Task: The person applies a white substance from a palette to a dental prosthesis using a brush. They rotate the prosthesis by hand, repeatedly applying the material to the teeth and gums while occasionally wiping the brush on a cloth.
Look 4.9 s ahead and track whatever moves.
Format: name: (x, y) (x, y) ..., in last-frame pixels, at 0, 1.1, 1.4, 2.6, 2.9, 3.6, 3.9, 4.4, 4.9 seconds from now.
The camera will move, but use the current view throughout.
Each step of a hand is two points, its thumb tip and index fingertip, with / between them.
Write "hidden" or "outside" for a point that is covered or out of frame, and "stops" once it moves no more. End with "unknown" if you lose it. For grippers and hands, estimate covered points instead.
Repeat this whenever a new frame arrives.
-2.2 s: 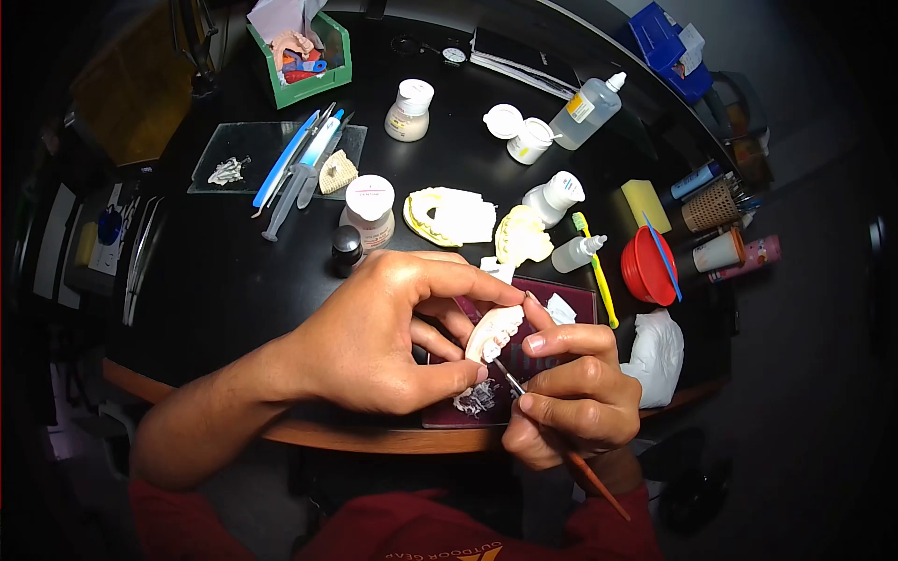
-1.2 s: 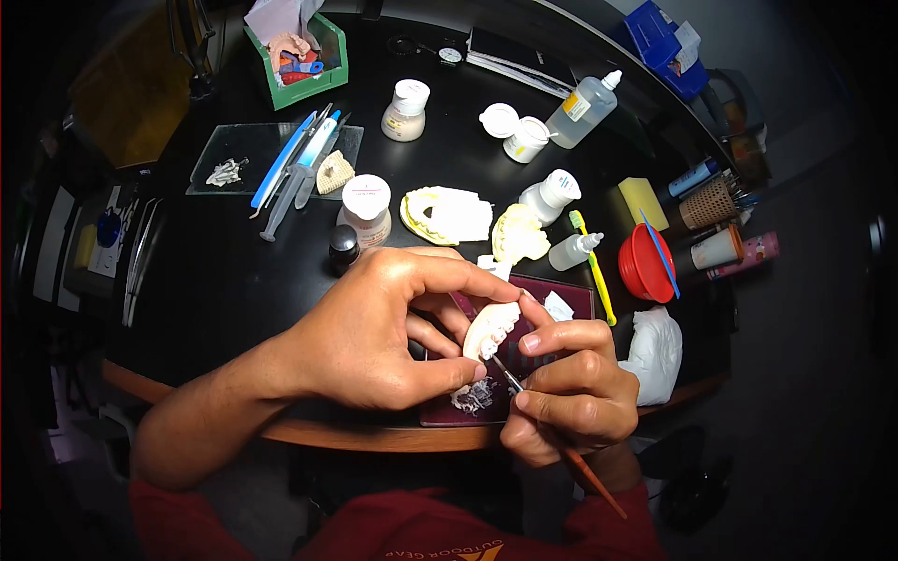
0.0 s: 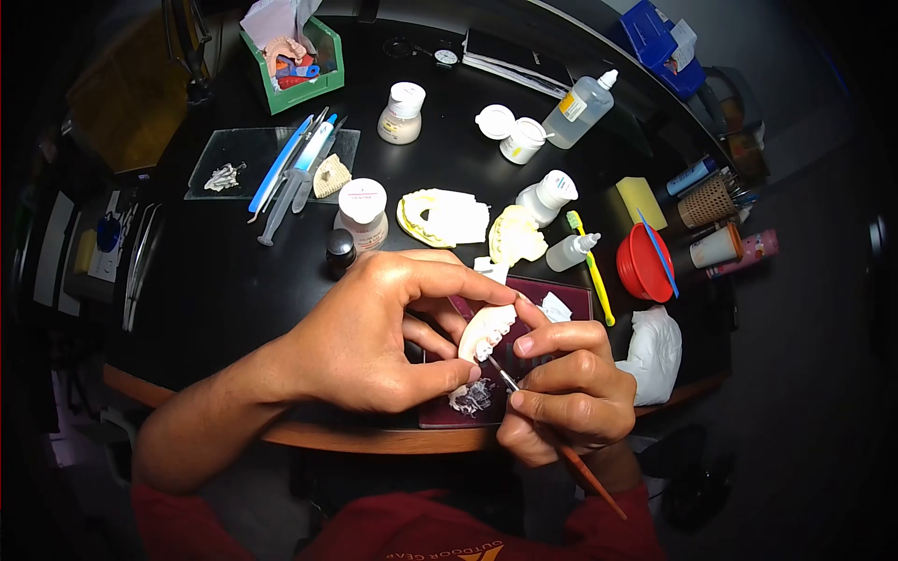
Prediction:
white dental model with teeth: (485, 332) (486, 335) (487, 335) (489, 322) (492, 324) (481, 294) (482, 297) (487, 307) (486, 313)
fine brush with orange-brown handle: (557, 439) (560, 444) (560, 443) (721, 356) (706, 400) (574, 459) (602, 393) (584, 408) (585, 417)
left hand: (468, 369)/(510, 302) (466, 370)/(507, 304) (469, 370)/(509, 304) (479, 373)/(504, 289) (481, 375)/(506, 287) (480, 347)/(491, 259) (474, 344)/(499, 258) (473, 353)/(501, 269) (473, 358)/(507, 277)
right hand: (498, 407)/(512, 403) (503, 408)/(512, 413) (500, 406)/(512, 409) (695, 328)/(702, 325) (680, 368)/(688, 375) (513, 411)/(523, 413) (537, 369)/(549, 355) (535, 373)/(546, 362) (538, 382)/(546, 376)

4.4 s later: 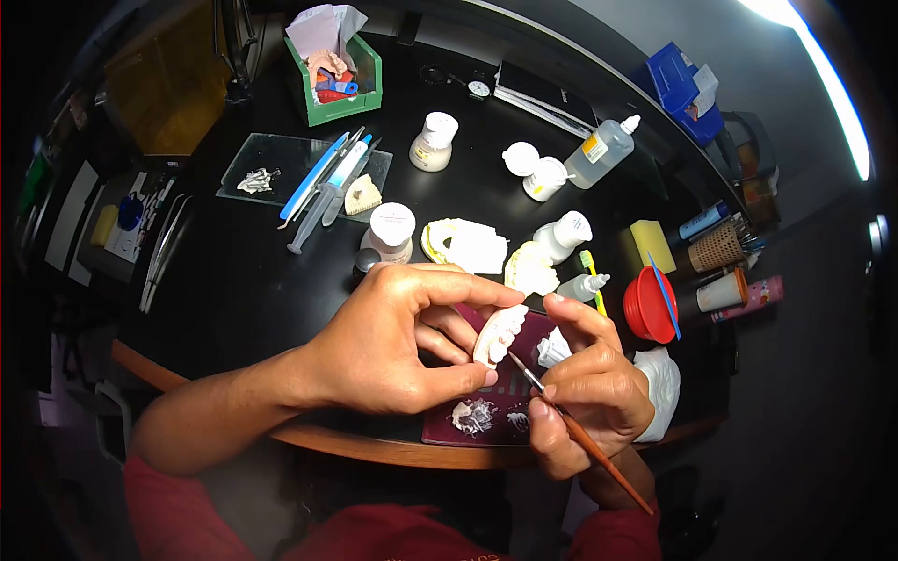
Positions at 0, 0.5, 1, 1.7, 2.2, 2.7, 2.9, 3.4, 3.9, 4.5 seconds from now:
fine brush with orange-brown handle: (579, 433) (580, 442) (570, 444) (570, 442) (575, 444) (577, 441) (578, 441) (580, 443) (552, 455) (576, 441)
right hand: (538, 398)/(549, 389) (540, 407)/(548, 402) (528, 408)/(536, 404) (529, 407)/(535, 406) (531, 407)/(538, 404) (531, 404)/(538, 401) (529, 403)/(538, 399) (535, 407)/(539, 401) (515, 425)/(520, 424) (528, 406)/(536, 399)

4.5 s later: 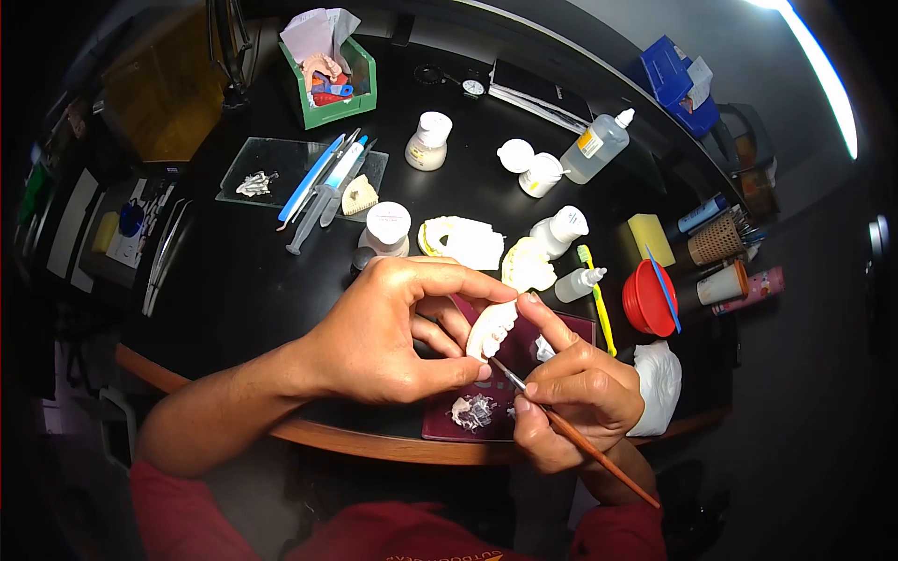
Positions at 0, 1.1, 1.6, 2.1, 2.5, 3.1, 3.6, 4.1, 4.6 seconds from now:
white dental model with teeth: (491, 330) (490, 332) (490, 333) (494, 336) (499, 360) (509, 355) (517, 316) (515, 344) (511, 356)
fine brush with orange-brown handle: (574, 433) (573, 431) (577, 431) (598, 411) (623, 411) (594, 391) (601, 390) (630, 403) (639, 409)
left hand: (477, 370)/(509, 300) (476, 370)/(509, 302) (477, 371)/(509, 304) (486, 383)/(499, 315) (484, 394)/(507, 347) (487, 353)/(520, 336) (495, 341)/(513, 298) (489, 354)/(517, 322) (490, 364)/(515, 337)
right hand: (525, 399)/(532, 393) (524, 397)/(531, 391) (528, 397)/(536, 391) (552, 379)/(565, 367) (568, 394)/(576, 388) (523, 367)/(546, 345) (532, 348)/(555, 331) (582, 378)/(597, 366) (574, 381)/(589, 382)

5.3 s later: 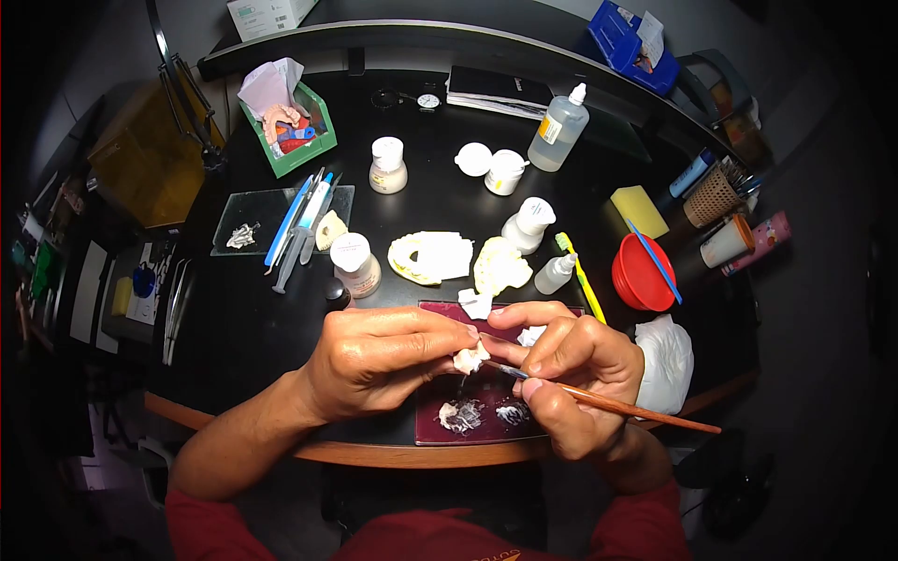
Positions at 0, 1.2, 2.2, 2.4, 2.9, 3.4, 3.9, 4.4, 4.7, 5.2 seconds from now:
fine brush with orange-brown handle: (600, 401) (604, 388) (594, 355) (595, 355) (596, 361) (601, 362) (592, 372) (583, 382) (579, 391) (579, 393)
left hand: (450, 365)/(468, 342) (451, 365)/(469, 336) (454, 369)/(468, 340) (455, 369)/(467, 341) (454, 369)/(466, 340) (451, 364)/(464, 339) (443, 344)/(467, 326) (446, 361)/(479, 338) (442, 367)/(477, 342) (443, 368)/(478, 343)
right hand: (523, 380)/(542, 377) (532, 371)/(543, 370) (529, 341)/(537, 349) (530, 343)/(536, 350) (534, 345)/(539, 353) (541, 345)/(540, 343) (533, 359)/(546, 348) (527, 371)/(538, 362) (514, 382)/(530, 373) (518, 386)/(532, 377)

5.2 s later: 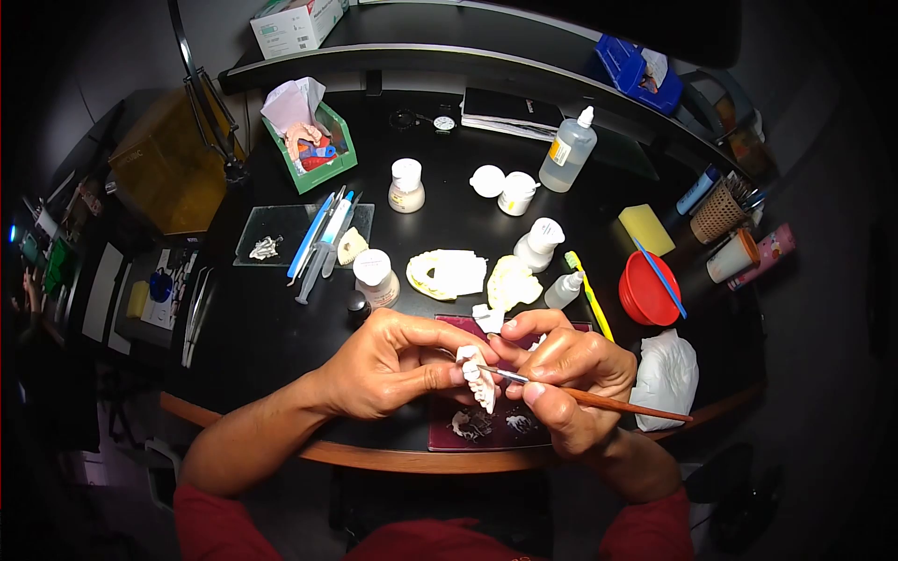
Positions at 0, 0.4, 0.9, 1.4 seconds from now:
white dental model with teeth: (477, 377) (477, 377) (474, 349) (482, 337)
fine brush with orange-brown handle: (582, 397) (586, 398) (561, 407) (557, 401)
left hand: (458, 375)/(491, 353) (460, 376)/(486, 352) (457, 352)/(480, 324) (450, 339)/(478, 313)
right hand: (526, 390)/(540, 382) (535, 387)/(549, 379) (494, 380)/(517, 353) (506, 352)/(526, 336)

